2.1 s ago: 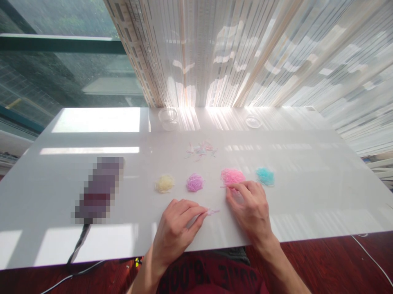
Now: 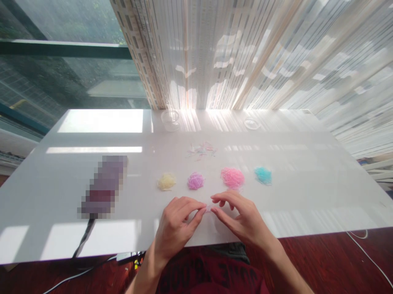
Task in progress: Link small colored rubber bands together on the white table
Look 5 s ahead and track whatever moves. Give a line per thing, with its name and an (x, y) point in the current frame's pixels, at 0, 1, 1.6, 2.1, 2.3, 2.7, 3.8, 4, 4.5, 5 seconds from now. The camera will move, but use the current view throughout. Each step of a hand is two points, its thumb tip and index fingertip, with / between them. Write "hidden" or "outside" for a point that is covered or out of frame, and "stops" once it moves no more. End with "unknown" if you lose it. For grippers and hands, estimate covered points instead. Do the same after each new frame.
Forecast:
left hand: (203, 209)/(206, 209) (203, 208)/(205, 207) (205, 211)/(206, 209) (205, 212)/(207, 211) (206, 212)/(207, 212) (206, 212)/(207, 212) (203, 191)/(207, 179) (207, 184)/(211, 176) (208, 186)/(211, 180) (197, 214)/(201, 207)
right hand: (215, 207)/(212, 202) (253, 182)/(249, 178) (221, 186)/(223, 164) (219, 182)/(218, 171) (221, 179)/(218, 176) (238, 180)/(238, 168) (234, 181)/(229, 175) (248, 190)/(244, 185) (222, 189)/(225, 169) (228, 187)/(226, 173)

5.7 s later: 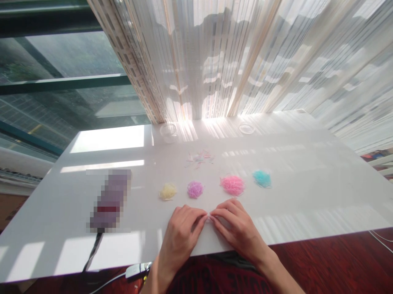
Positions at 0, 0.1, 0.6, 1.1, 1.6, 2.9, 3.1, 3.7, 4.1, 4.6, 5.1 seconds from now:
left hand: (204, 216)/(207, 219) (204, 217)/(208, 218) (203, 218)/(206, 217) (201, 217)/(204, 215) (201, 218)/(199, 215) (161, 195)/(159, 191) (163, 192)/(161, 190) (187, 213)/(188, 208) (205, 218)/(208, 220) (206, 219)/(208, 216) (210, 223)/(212, 221)
right hand: (214, 216)/(210, 217) (215, 216)/(211, 216) (234, 198)/(231, 196) (246, 199)/(245, 196) (213, 222)/(210, 212) (217, 213)/(212, 213) (218, 212)/(214, 212) (225, 215)/(219, 213) (224, 218)/(219, 212) (224, 213)/(222, 217) (224, 221)/(218, 219)

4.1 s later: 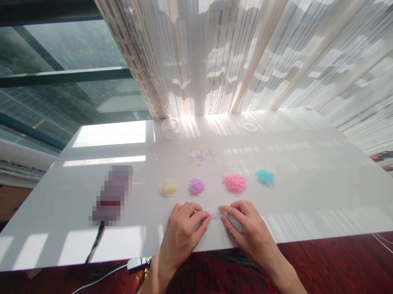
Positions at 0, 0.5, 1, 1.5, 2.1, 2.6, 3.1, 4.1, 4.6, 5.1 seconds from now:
left hand: (206, 215)/(209, 217) (206, 216)/(208, 213) (210, 220)/(213, 219) (195, 199)/(198, 196) (194, 195)/(197, 191) (194, 186)/(196, 182) (198, 209)/(199, 202) (207, 219)/(210, 212) (193, 200)/(196, 198) (191, 192)/(192, 189)
right hand: (225, 216)/(220, 209) (225, 210)/(223, 214) (225, 218)/(219, 216) (217, 206)/(213, 200) (216, 202)/(212, 195) (216, 201)/(211, 198) (225, 210)/(220, 205) (221, 214)/(217, 215) (221, 209)/(217, 205) (221, 208)/(217, 208)

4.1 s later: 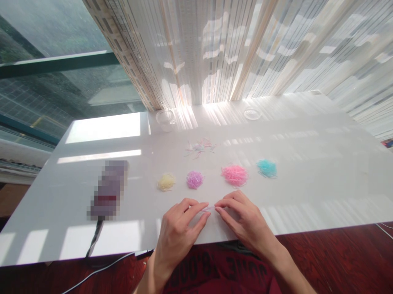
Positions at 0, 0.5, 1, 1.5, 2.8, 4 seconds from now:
left hand: (205, 213)/(209, 206) (191, 194)/(194, 192) (189, 186)/(190, 183) (200, 211)/(203, 206) (190, 183)/(191, 181) (206, 211)/(210, 209)
right hand: (220, 207)/(216, 209) (220, 203)/(216, 198) (221, 202)/(216, 201) (216, 207)/(211, 206) (211, 212)/(209, 211) (218, 207)/(215, 210)

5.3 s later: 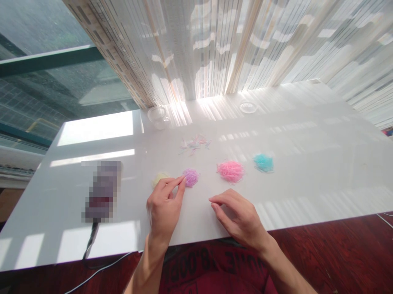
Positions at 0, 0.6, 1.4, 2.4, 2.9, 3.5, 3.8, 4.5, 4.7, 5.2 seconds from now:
bunch of mixed-color rubber bands: (195, 145) (195, 145) (196, 143) (196, 147) (193, 149) (192, 147) (192, 147) (196, 155) (200, 163) (202, 206)
left hand: (184, 181)/(184, 177) (177, 186)/(179, 182) (182, 151)/(184, 144) (193, 148)/(196, 147) (193, 153)/(192, 145) unknown
right hand: (215, 205)/(210, 204) (214, 203)/(209, 204) (213, 159)/(210, 151) (198, 159)/(196, 144) (190, 152)/(190, 145) (188, 153)/(189, 145) (187, 150)/(188, 144) (200, 154)/(198, 159) (203, 166)/(202, 171) (205, 213)/(198, 207)

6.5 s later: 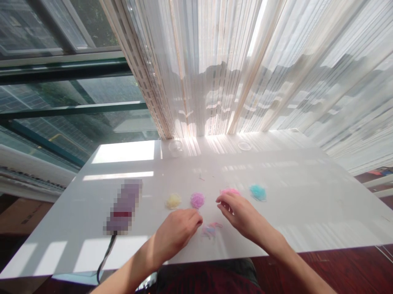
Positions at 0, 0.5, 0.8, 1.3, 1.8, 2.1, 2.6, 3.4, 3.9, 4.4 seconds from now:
left hand: (198, 221)/(198, 226) (193, 232)/(197, 235) (187, 233)/(191, 235) (189, 222)/(192, 221) (197, 187)/(198, 191) (198, 187)/(197, 191) (216, 203)/(217, 206) (218, 217)/(219, 216) (198, 228)/(201, 225) (191, 226)/(191, 227)
right hand: (220, 204)/(215, 205) (197, 178)/(197, 173) (200, 176)/(200, 174) (225, 224)/(223, 230) (228, 220)/(224, 223) (229, 219)/(225, 222) (229, 212)/(224, 209) (222, 217)/(222, 220) (263, 192)/(262, 194) (263, 188)/(261, 190)

